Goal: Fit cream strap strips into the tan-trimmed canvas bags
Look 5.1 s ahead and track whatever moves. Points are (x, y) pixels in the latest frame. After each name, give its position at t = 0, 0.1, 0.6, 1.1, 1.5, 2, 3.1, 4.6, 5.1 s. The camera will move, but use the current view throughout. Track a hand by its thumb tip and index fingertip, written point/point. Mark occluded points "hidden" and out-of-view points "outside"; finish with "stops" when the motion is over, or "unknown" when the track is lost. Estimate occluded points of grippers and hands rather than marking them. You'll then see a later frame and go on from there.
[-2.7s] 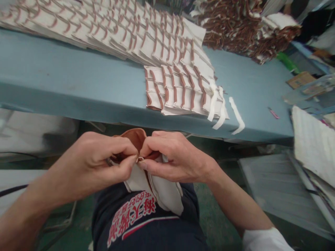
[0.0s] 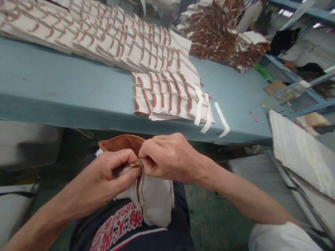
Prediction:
tan-trimmed canvas bag: (147, 187) (147, 187) (147, 188) (146, 186) (143, 186) (139, 184) (142, 183) (142, 186) (144, 190)
left hand: (138, 167)/(132, 180) (137, 169)/(130, 181) (134, 165)/(129, 177) (129, 160)/(123, 175) (128, 162)/(130, 167) unknown
right hand: (145, 152)/(145, 160) (145, 154)/(144, 161) (146, 160)/(144, 165) (141, 160)/(139, 161) (137, 165)/(142, 165) (132, 160)/(138, 162) (134, 165)/(138, 165) (137, 162)/(145, 171) (130, 164)/(143, 171)

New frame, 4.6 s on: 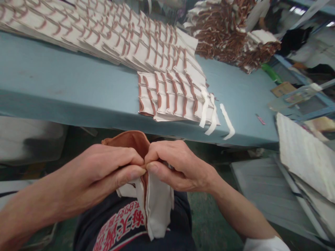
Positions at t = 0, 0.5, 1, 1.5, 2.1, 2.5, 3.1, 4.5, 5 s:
tan-trimmed canvas bag: (150, 192) (152, 196) (146, 209) (153, 192) (150, 186) (147, 193) (156, 188) (152, 191) (148, 192)
left hand: (141, 164)/(134, 178) (138, 172)/(118, 192) (118, 177)/(112, 193) (139, 149)/(120, 163) (131, 170)/(101, 184) (109, 165)/(96, 172) (134, 147)/(137, 164) (144, 161)/(141, 173) (137, 162)/(143, 171)
right hand: (145, 167)/(153, 175) (139, 169)/(151, 175) (110, 175)/(144, 169) (130, 147)/(152, 150) (153, 148)/(162, 148) (158, 160)/(166, 157) (138, 160)/(150, 155) (140, 168)/(154, 165) (139, 168)/(154, 162)

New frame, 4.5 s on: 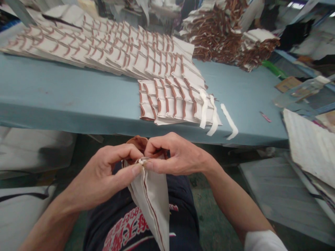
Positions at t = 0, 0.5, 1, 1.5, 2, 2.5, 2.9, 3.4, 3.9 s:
tan-trimmed canvas bag: (152, 190) (149, 191) (149, 192) (149, 193) (146, 194) (145, 197) (143, 195) (142, 199) (143, 200)
left hand: (144, 163)/(142, 174) (139, 164)/(144, 172) (140, 166)/(146, 176) (139, 165)/(142, 177) (138, 171)/(140, 179) (135, 174)/(140, 179) (133, 169)/(136, 175) (128, 168)/(128, 179) (130, 172)/(132, 177)
right hand: (140, 169)/(153, 166) (140, 168)/(153, 163) (145, 167)/(158, 166) (146, 167)/(157, 165) (145, 168)/(155, 166) (139, 173)/(150, 168) (141, 168)/(141, 171) (131, 173)/(142, 173) (136, 169)/(144, 173)

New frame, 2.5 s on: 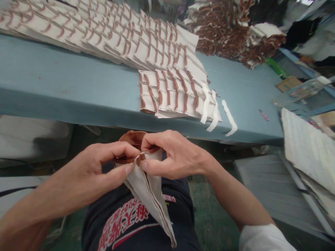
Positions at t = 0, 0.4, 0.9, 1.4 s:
left hand: (136, 164)/(141, 169) (134, 159)/(136, 165) (129, 158)/(129, 168) (131, 161)/(132, 167)
right hand: (140, 163)/(152, 158) (142, 159)/(142, 161) (132, 164)/(143, 164) (136, 160)/(145, 164)

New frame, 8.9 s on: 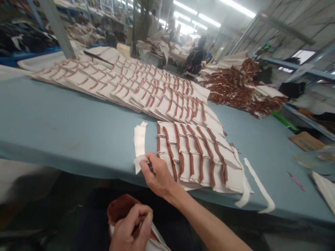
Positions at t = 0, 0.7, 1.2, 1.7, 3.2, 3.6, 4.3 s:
tan-trimmed canvas bag: hidden (140, 211) (145, 207) (142, 207) (127, 224) (127, 220) (117, 222)
single cream strap strip: hidden hidden hidden hidden (142, 160) (146, 140) (149, 127)
right hand: (140, 160)/(142, 166) (146, 173)/(139, 176) (145, 181)/(143, 173) (143, 183)/(142, 177) (148, 155)/(149, 161) (154, 131)/(150, 135) (153, 124)/(148, 124)

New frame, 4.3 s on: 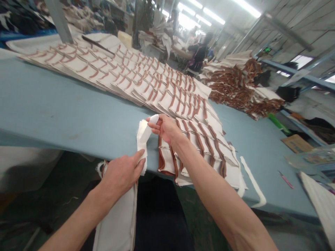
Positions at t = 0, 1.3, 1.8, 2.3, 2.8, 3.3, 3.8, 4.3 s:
tan-trimmed canvas bag: (118, 213) (124, 187) (129, 202) outside outside outside hidden hidden
single cream strap strip: (152, 121) hidden (162, 94) hidden outside outside outside hidden
left hand: (141, 159)/(142, 152) (136, 166)/(139, 154) (130, 169)/(126, 153) (172, 244)/(173, 225) outside outside outside unknown

